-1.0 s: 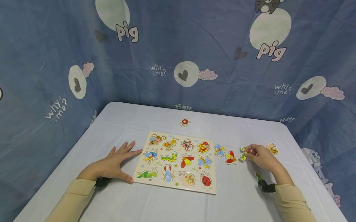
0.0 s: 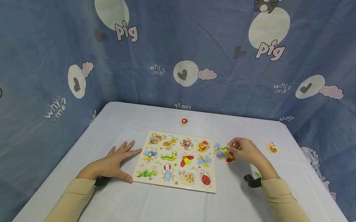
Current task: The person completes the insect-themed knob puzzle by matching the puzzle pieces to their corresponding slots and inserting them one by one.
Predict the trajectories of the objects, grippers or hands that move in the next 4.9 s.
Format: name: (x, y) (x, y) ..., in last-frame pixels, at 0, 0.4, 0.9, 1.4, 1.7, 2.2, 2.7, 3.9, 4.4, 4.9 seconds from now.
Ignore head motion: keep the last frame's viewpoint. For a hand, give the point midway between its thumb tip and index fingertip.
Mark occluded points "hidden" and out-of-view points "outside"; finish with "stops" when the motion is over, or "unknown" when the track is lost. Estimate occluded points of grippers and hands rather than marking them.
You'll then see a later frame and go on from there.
green caterpillar puzzle piece: (225, 149) (215, 147) (204, 147) (196, 149) (192, 150) (186, 152) (180, 154) (168, 157) stops
right hand: (222, 148) (212, 147) (201, 147) (194, 149) (190, 150) (184, 151) (180, 153) (167, 156) (164, 156) (164, 157)

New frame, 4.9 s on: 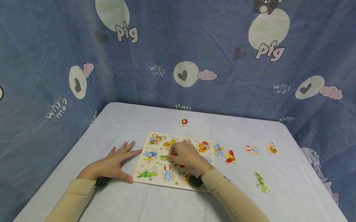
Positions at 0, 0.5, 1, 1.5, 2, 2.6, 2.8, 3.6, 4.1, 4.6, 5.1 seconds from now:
right hand: (164, 157) (164, 158) (165, 158) (173, 153) (186, 150) (207, 149) (212, 150) (224, 156) (226, 158) (227, 158) (230, 157)

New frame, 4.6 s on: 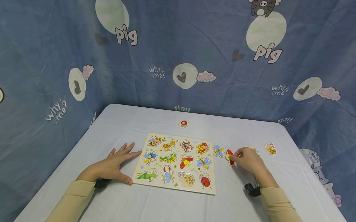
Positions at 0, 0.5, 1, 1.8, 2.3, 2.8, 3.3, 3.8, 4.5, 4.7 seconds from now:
red-winged insect puzzle piece: (230, 158) (231, 157) (232, 159) (231, 158) (224, 155) (212, 155) (201, 155) (192, 157) (185, 159) (184, 160)
right hand: (227, 159) (229, 158) (229, 159) (228, 157) (220, 155) (209, 154) (199, 155) (190, 156) (183, 157) (183, 158)

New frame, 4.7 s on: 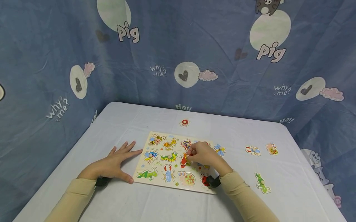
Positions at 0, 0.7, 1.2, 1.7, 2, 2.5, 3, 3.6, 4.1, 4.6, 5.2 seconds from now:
right hand: (184, 157) (183, 160) (182, 160) (186, 155) (192, 152) (202, 147) (211, 146) (214, 148) (214, 148) (217, 149) (217, 151)

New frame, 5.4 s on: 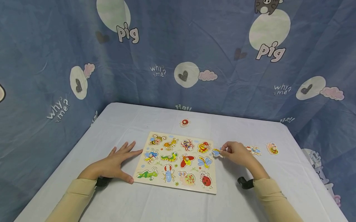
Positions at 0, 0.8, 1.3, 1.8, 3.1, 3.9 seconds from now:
blue dragonfly puzzle piece: (217, 153) (210, 156) (205, 158) (201, 161) (202, 162) (205, 162)
right hand: (215, 152) (208, 155) (203, 157) (200, 160) (201, 163) (205, 163)

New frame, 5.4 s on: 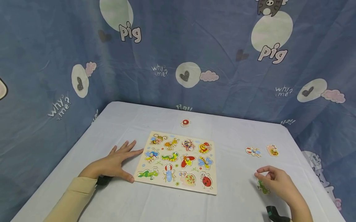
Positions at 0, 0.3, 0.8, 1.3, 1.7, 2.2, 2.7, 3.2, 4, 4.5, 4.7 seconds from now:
green grasshopper puzzle piece: (262, 185) (262, 185) (262, 185) (262, 185) (261, 184) (257, 182) (245, 173) (228, 163) (198, 158) (178, 159) (173, 161)
right hand: (249, 173) (252, 176) (252, 181) (256, 184) (255, 185) (252, 180) (239, 173) (223, 164) (197, 159) (178, 160) (172, 162)

